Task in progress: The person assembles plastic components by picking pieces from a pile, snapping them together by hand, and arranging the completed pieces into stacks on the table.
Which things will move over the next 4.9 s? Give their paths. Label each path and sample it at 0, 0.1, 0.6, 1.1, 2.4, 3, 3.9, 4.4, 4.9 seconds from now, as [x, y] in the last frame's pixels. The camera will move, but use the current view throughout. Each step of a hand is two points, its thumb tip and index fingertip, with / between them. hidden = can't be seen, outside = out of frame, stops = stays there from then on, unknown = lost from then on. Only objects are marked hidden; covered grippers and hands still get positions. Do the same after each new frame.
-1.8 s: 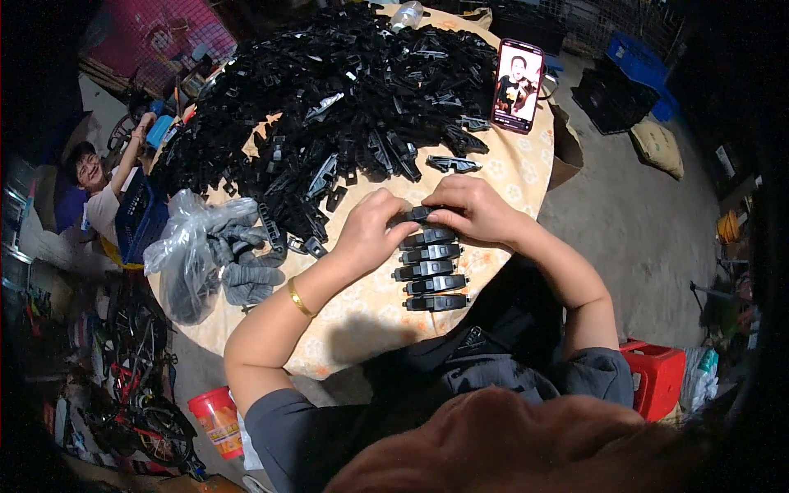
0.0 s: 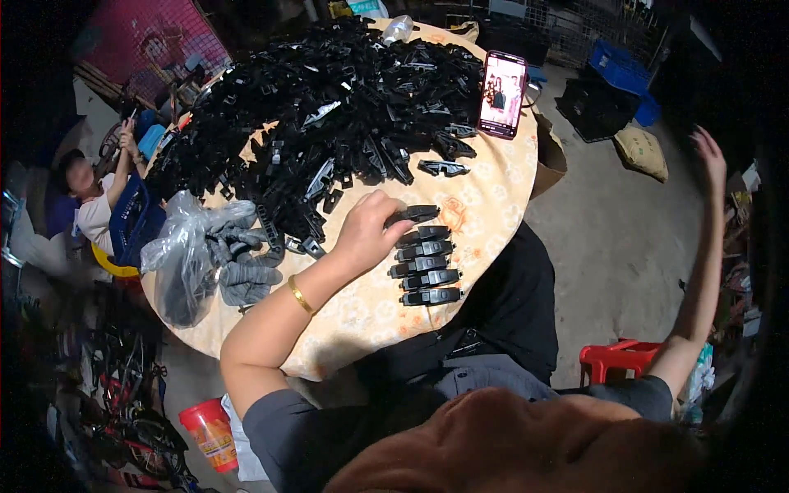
black plastic clip: [417, 214] [416, 219] [430, 238] stops
black plastic clip: hidden hidden hidden hidden hidden [330, 144] [360, 183] [388, 213] [390, 208]
left hand: [412, 224]/[406, 211] [414, 227]/[407, 215] [371, 184]/[355, 151] [366, 180]/[357, 152] [344, 161]/[339, 146] [338, 164]/[341, 140] [365, 186]/[361, 184] [395, 228]/[387, 212] [390, 227]/[380, 214]
right hand: [729, 157]/[720, 140] [600, 143]/[592, 124] [411, 180]/[399, 164] [380, 189]/[371, 171] [414, 221]/[404, 204] [412, 218]/[410, 202] [420, 172]/[423, 157] [416, 213]/[410, 195] [425, 211]/[417, 193]

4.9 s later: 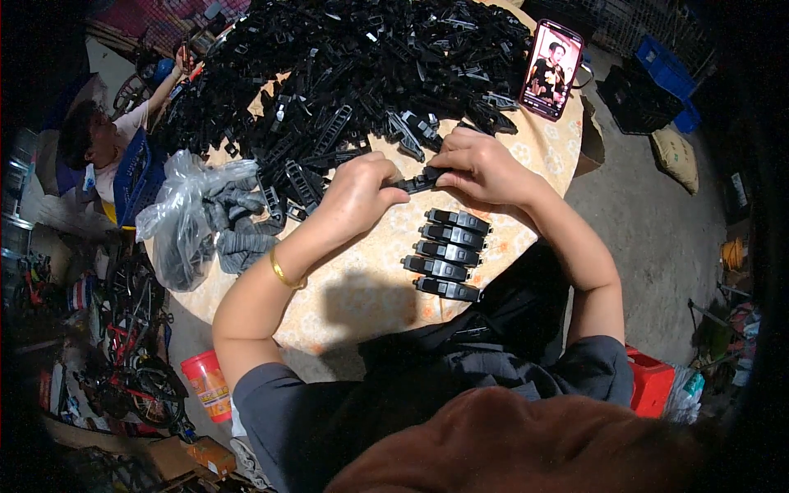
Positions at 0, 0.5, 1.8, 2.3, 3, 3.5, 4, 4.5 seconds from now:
black plastic clip: [417, 184] [425, 200] [423, 237] stops
black plastic clip: hidden hidden [422, 178] [427, 179] [416, 188] [423, 218] stops
black plastic clip: hidden hidden hidden hidden hidden [344, 159] [406, 167] [383, 158]
left hand: [402, 198]/[392, 182] [408, 200]/[396, 180] [417, 187]/[411, 168] [414, 209]/[415, 193] [412, 201]/[400, 188] [348, 168]/[334, 146] [404, 177]/[406, 179] [375, 147]/[389, 153]
right hand: [444, 184]/[436, 163] [426, 201]/[428, 191] [445, 180]/[443, 162] [446, 180]/[445, 162] [434, 196]/[428, 176] [432, 91]/[434, 83] [416, 85]/[415, 71] [412, 147]/[404, 148]

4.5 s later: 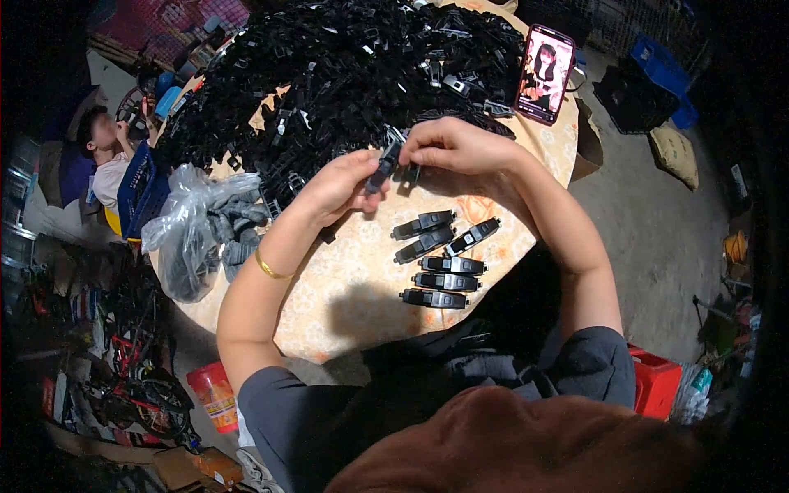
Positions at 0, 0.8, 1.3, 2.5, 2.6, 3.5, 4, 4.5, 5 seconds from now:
black plastic clip: [383, 169] [396, 186] [399, 188] [445, 232] stops
black plastic clip: hidden hidden hidden [338, 183] [345, 176] [384, 185] [378, 190] [376, 202] [388, 207]
left hand: [375, 158]/[390, 164] [386, 197]/[376, 182] [392, 199]/[381, 190] [333, 200]/[323, 164] [339, 192]/[339, 154] [374, 192]/[379, 177] [366, 200]/[359, 183] [365, 201]/[393, 185] [395, 217]/[379, 201]
right hand: [411, 157]/[404, 158] [425, 186]/[416, 168] [417, 193]/[409, 176] [417, 96]/[421, 87] [419, 96]/[424, 88] [406, 180]/[390, 155] [413, 178]/[409, 158] [437, 218]/[412, 204] [423, 204]/[404, 185]

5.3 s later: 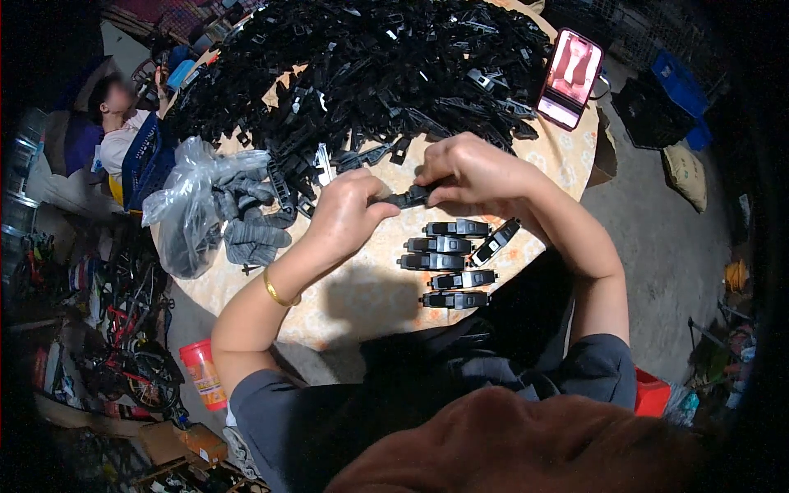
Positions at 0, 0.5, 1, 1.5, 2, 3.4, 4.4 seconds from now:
black plastic clip: [404, 198] [421, 212] stops
black plastic clip: [365, 157] [369, 153] [397, 184] [394, 178] [394, 188] [408, 183] [420, 224]
left hand: [394, 212]/[379, 203] [375, 172]/[364, 149] [388, 192]/[391, 170] [382, 195]/[381, 175] [387, 181]/[396, 158] [401, 199]/[388, 188] [385, 190]/[380, 163]
right hand: [433, 201]/[419, 183] [406, 162]/[391, 140] [421, 167]/[418, 152] [425, 166]/[418, 147] [431, 206]/[421, 189] [422, 193]/[418, 177] [399, 146]/[389, 128]

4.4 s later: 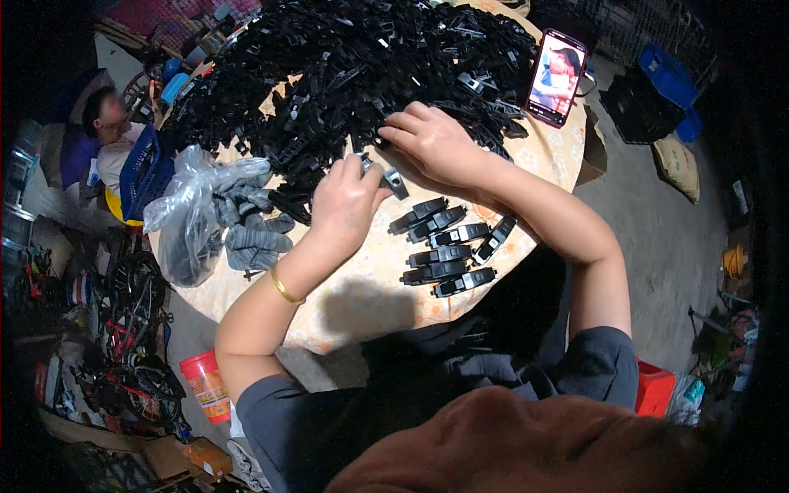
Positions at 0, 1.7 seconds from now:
right hand: [396, 150]/[385, 132] [418, 186]/[410, 169]

